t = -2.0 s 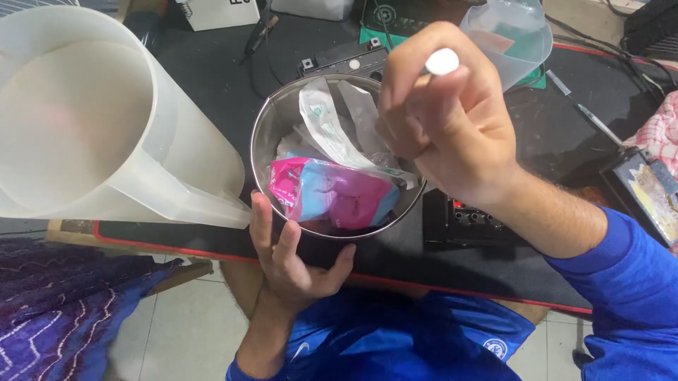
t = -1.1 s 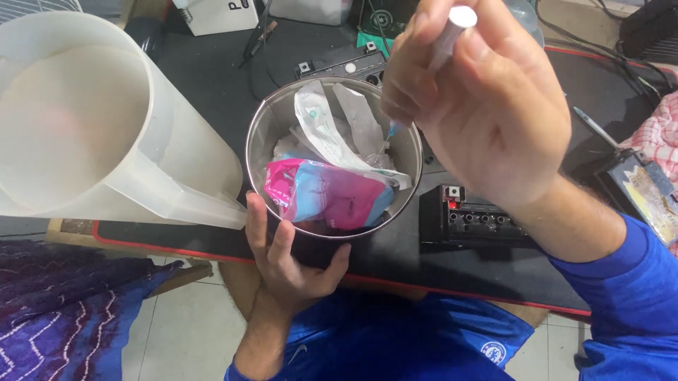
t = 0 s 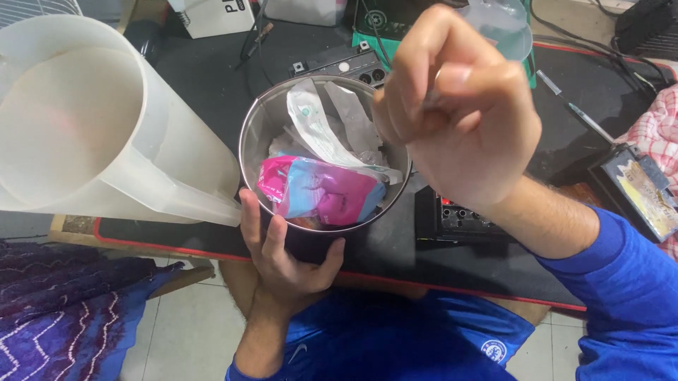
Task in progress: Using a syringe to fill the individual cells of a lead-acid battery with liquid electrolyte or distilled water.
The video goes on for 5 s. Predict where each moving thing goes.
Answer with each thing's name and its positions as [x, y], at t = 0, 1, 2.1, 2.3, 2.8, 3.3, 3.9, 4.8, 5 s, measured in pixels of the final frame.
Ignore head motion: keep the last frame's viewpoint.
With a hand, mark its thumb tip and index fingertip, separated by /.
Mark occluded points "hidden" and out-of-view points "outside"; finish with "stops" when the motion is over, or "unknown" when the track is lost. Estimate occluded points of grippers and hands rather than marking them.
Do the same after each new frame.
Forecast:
clear plastic syringe with white plunger and blue tip: [429, 102] [662, 203] [623, 210] [594, 211] [547, 220] [500, 216] [487, 216] [469, 217] [458, 218]
left hand: [340, 239]/[275, 219] [486, 257]/[441, 173] [460, 251]/[430, 178] [459, 253]/[427, 178] [459, 254]/[426, 180] [452, 249]/[426, 181] [453, 249]/[424, 180] [453, 253]/[423, 180] [451, 255]/[423, 181]
right hand: [447, 78]/[419, 94] outside [649, 221]/[633, 204] [596, 219]/[572, 219] [553, 232]/[525, 234] [507, 219]/[475, 226] [493, 221]/[465, 224] [478, 219]/[454, 219] [468, 219]/[440, 222]

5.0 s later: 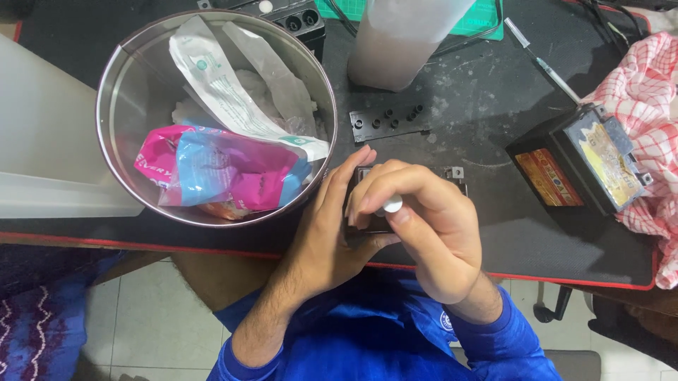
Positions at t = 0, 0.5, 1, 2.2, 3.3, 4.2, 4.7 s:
left hand: [397, 238]/[365, 154] [368, 223]/[374, 187] [370, 206]/[390, 190] [385, 222]/[394, 184] [373, 206]/[382, 183] [378, 208]/[380, 193] [377, 208]/[387, 189]
right hand: [396, 208]/[365, 211] [394, 210]/[363, 210] [384, 204]/[374, 193] [388, 196]/[384, 193] [406, 185]/[395, 202] [391, 212]/[398, 202] [387, 206]/[396, 196]

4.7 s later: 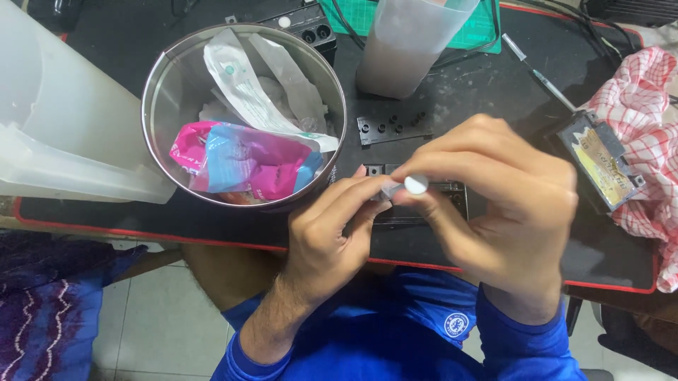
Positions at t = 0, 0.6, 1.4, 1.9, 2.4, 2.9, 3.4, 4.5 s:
right hand: [391, 181]/[399, 175] [415, 177]/[408, 181] [395, 183]/[391, 183] [418, 179]/[410, 184] [424, 179]/[408, 178] [389, 188]/[423, 154] [396, 183]/[439, 131] [399, 180]/[403, 187]

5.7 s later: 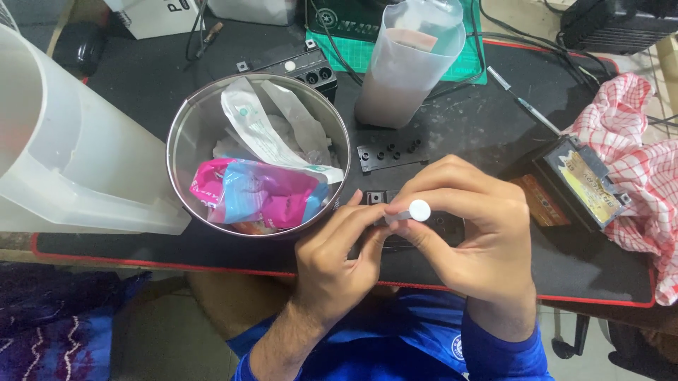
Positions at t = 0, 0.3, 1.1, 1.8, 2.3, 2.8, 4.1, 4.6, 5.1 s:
clear plastic syringe with white plunger and blue tip: [397, 216] [403, 214] [401, 215] [400, 214] [405, 214] [405, 216] [473, 225] [442, 131] [267, 82]
left hand: [389, 219]/[390, 207] [389, 220]/[390, 209] [396, 222]/[394, 204] [389, 219]/[390, 208] [389, 220]/[388, 209] [382, 218]/[387, 208] [302, 249]/[172, 225] [300, 236]/[169, 211] [290, 234]/[157, 209]
right hand: [389, 213]/[389, 212] [393, 211]/[404, 212] [410, 213]/[411, 208] [400, 208]/[400, 206] [392, 208]/[394, 211] [394, 213]/[394, 217] [446, 237]/[436, 204] [494, 199]/[509, 172] [243, 20]/[325, 111]

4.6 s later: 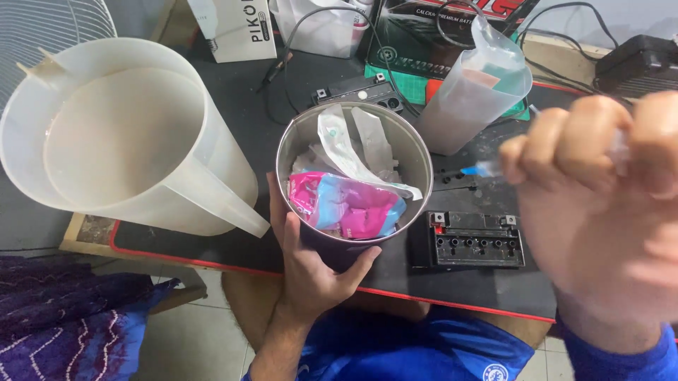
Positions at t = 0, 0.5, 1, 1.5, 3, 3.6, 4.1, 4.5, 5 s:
clear plastic syringe with white plunger and blue tip: [588, 159] [456, 114] [430, 128] [434, 134] [425, 146] [432, 112] [462, 102] [474, 99] [485, 114]
right hand: [656, 211]/[647, 193] [524, 78]/[471, 138] [462, 119]/[456, 135] [458, 124]/[457, 140] [447, 136]/[441, 148] [460, 118]/[415, 102] [478, 97]/[441, 97] [492, 92]/[454, 117] [525, 107]/[473, 129]

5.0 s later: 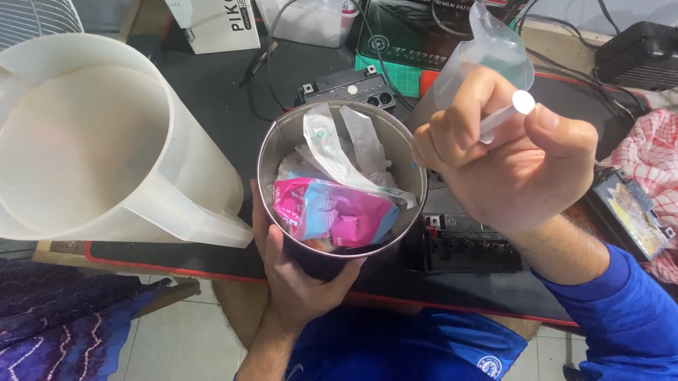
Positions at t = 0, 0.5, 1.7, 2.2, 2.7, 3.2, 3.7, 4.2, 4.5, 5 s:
clear plastic syringe with white plunger and blue tip: [487, 127] [475, 132] [441, 122] [443, 99] [425, 103] [411, 94] [425, 114] [423, 128] [391, 114] [396, 111]
right hand: [536, 123]/[473, 142] [525, 116]/[444, 158] [458, 116]/[424, 139] [487, 79]/[425, 104] [429, 96]/[426, 122] [426, 87]/[388, 102] [455, 99]/[408, 132] [431, 118]/[419, 133] [406, 100]/[358, 107] [407, 103]/[369, 104]

